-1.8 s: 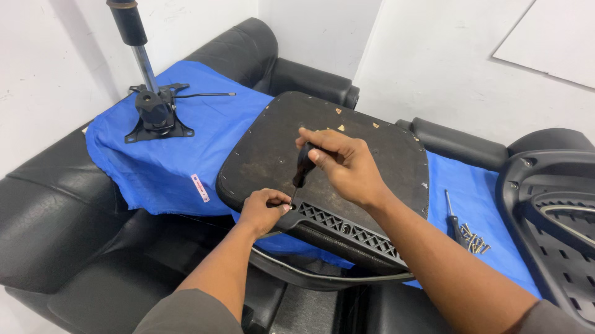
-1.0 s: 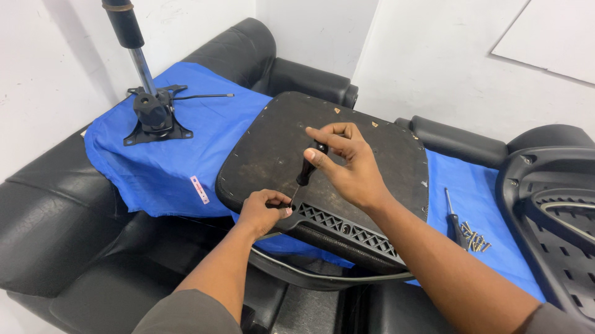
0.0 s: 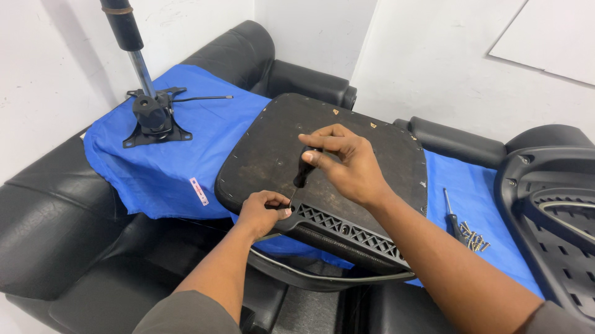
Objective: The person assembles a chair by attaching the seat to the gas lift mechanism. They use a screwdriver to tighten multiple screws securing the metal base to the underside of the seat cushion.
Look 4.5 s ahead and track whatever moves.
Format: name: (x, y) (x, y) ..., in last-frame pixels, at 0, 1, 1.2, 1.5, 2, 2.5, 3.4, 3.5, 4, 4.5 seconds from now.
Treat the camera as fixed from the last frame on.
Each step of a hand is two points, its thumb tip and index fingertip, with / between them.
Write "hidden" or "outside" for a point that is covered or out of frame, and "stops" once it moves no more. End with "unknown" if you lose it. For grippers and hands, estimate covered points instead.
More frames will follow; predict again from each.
right hand: (307, 158)/(300, 139) (304, 162)/(286, 128) (299, 148)/(313, 140) (310, 169)/(299, 156) (298, 161)/(307, 159) (311, 172)/(298, 167) (297, 167)/(300, 155) (318, 169)/(296, 162) (313, 179)/(297, 165) (311, 174)/(306, 162)

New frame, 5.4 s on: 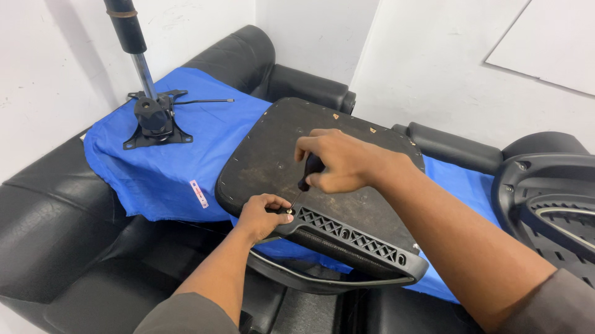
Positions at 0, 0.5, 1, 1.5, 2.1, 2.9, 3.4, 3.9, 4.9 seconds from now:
right hand: (317, 180)/(306, 162) (323, 179)/(304, 175) (311, 177)/(310, 159) (324, 178)/(304, 174) (328, 178)/(306, 175) (307, 182)/(305, 165) (324, 180)/(306, 178) (309, 179)/(301, 166) (321, 180)/(308, 174)

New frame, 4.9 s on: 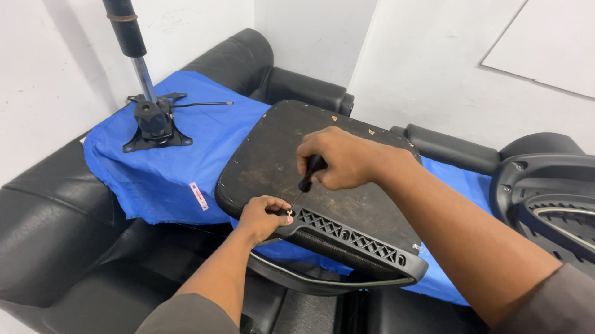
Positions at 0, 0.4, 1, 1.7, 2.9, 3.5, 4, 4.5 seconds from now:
large black-handled flathead screwdriver: (307, 181) (303, 182) (309, 182) (332, 194) (322, 174) (308, 177) (300, 175) (297, 176)
right hand: (320, 181)/(307, 174) (321, 184)/(307, 181) (319, 182)/(312, 176) (346, 201)/(350, 190) (329, 166)/(339, 144) (321, 178)/(308, 157) (303, 168)/(288, 138) (308, 162)/(288, 131)

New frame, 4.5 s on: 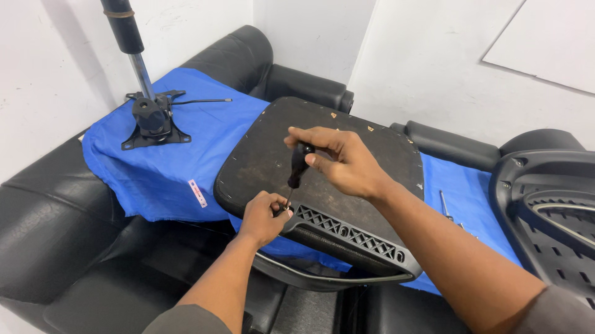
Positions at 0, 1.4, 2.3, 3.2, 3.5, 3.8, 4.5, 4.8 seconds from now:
large black-handled flathead screwdriver: (297, 174) (341, 178) (351, 209) (338, 202) stops
small metal screw: (287, 207) (287, 208) (341, 206) (442, 229) (473, 252) (475, 258) (475, 248) hidden
left hand: (291, 213)/(286, 206) (285, 198)/(283, 200) (341, 197)/(338, 195) (370, 213)/(367, 214) (366, 216)/(360, 220) (362, 224)/(357, 221) (373, 247)/(358, 229) (364, 258)/(361, 230)
right hand: (307, 159)/(287, 129) (367, 180)/(375, 172) (368, 217)/(375, 209) (443, 234)/(439, 235) (472, 255)/(468, 256) (475, 260)/(472, 260) (474, 250)/(476, 252) (454, 236)/(454, 236)

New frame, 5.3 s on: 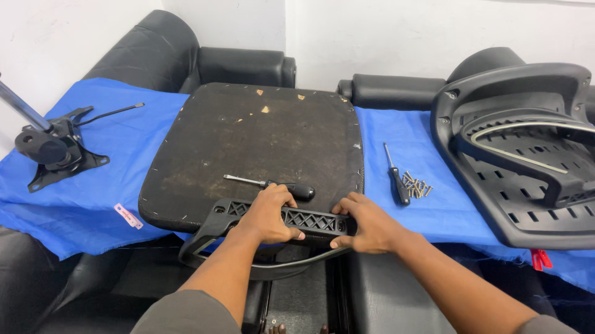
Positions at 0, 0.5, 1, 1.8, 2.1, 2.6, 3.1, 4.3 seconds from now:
black loop armrest with silver trim: (271, 239) (271, 243) (265, 255) (350, 139) (408, 138) (513, 138) (560, 139) (565, 131)
left hand: (301, 238)/(292, 212) (299, 244)/(289, 218) (317, 239)/(319, 215) (370, 195)/(363, 194) (411, 191)/(395, 186) (475, 183)/(469, 150) (509, 190)/(498, 155) (501, 193)/(499, 156)
right hand: (336, 247)/(335, 213) (338, 249)/(334, 221) (350, 249)/(347, 226) (408, 228)/(409, 215) (435, 223)/(445, 220) (499, 196)/(498, 192) (548, 164)/(540, 163) (541, 144)/(505, 169)

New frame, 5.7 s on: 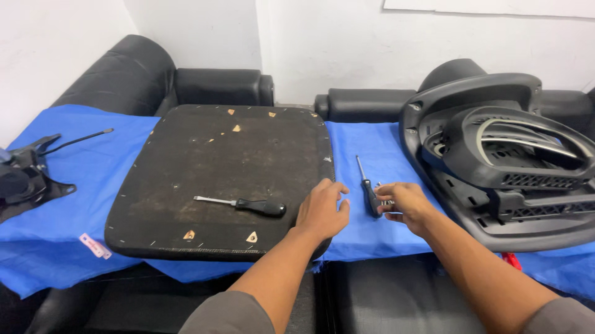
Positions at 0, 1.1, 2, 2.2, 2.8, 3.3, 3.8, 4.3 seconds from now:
large black-handled flathead screwdriver: (242, 204) (247, 195) (335, 177) (335, 176) (300, 178) (300, 178) hidden hidden
left hand: (346, 202)/(346, 193) (239, 225)/(241, 213) (245, 214)/(243, 209) (245, 214)/(243, 209) (221, 206)/(223, 203) (154, 192)/(152, 186) (74, 181)/(40, 174) (16, 163)/outside
right hand: (378, 190)/(379, 193) (275, 213)/(288, 199) (343, 196)/(355, 204) (342, 197)/(355, 204) (322, 164)/(329, 159) (256, 158)/(261, 150) (210, 156)/(214, 151) (204, 155)/(208, 151)

